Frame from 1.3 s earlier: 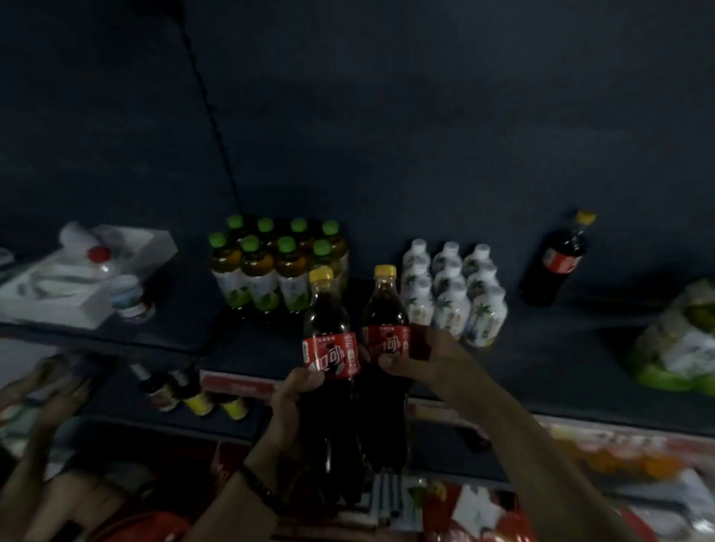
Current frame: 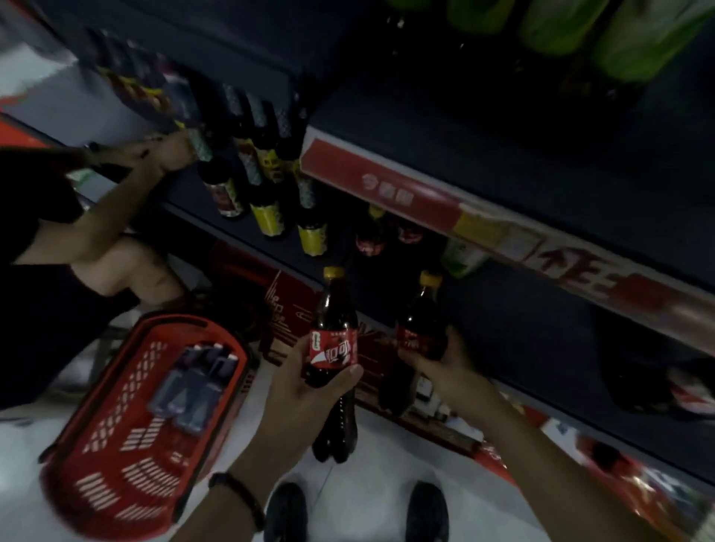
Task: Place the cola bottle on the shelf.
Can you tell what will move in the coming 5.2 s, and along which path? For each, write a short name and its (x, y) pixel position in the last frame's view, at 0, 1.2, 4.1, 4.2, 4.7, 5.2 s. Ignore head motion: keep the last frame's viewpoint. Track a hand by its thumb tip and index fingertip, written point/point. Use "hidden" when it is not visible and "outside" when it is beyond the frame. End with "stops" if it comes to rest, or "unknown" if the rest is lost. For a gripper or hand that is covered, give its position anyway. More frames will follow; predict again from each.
yellow-capped cola bottle: (333, 367) (393, 294) (451, 258) (451, 258) (451, 258) hidden
yellow-capped cola bottle: (416, 341) (410, 254) (410, 254) (410, 254) (410, 254) hidden
large green tea bottle: (463, 258) (463, 258) (482, 256) (485, 278) outside hidden
left hand: (362, 370)/(343, 338) (402, 313)/(386, 280) (454, 344)/(441, 332) (455, 344)/(449, 321) (569, 541)/(555, 473) unknown
right hand: (395, 348)/(423, 316) (420, 277)/(421, 264) (453, 268)/(476, 256) (458, 288)/(484, 269) outside/(586, 524) unknown

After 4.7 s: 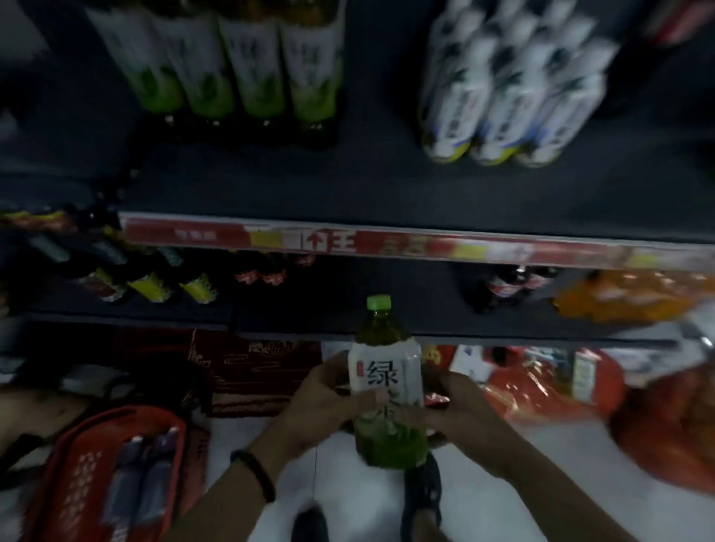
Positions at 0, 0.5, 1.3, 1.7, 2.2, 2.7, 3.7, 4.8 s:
yellow-capped cola bottle: (659, 39) (659, 39) (659, 39) (659, 39) (659, 39) (659, 39) outside (277, 340)
large green tea bottle: (387, 386) outside outside outside outside outside outside hidden
left hand: (382, 400)/(378, 369) outside outside outside outside outside outside (290, 398)/(278, 335)

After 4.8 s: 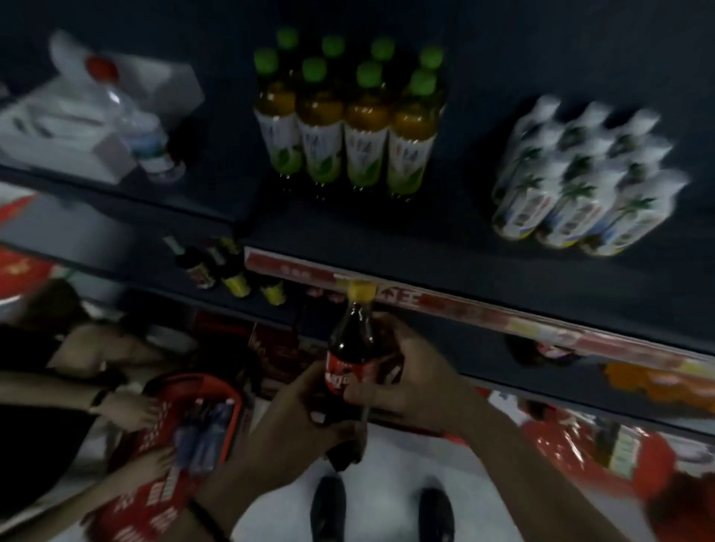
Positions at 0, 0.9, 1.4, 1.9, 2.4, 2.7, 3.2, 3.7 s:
yellow-capped cola bottle: (351, 374) hidden hidden (361, 294) hidden hidden hidden hidden
red-capped Dayao cola bottle: (541, 352) (541, 352) (541, 352) (541, 352) (541, 352) (556, 339) (543, 340) (537, 337)
red-capped Dayao cola bottle: hidden hidden hidden (599, 343) (599, 343) (594, 342) (588, 356) (582, 352)

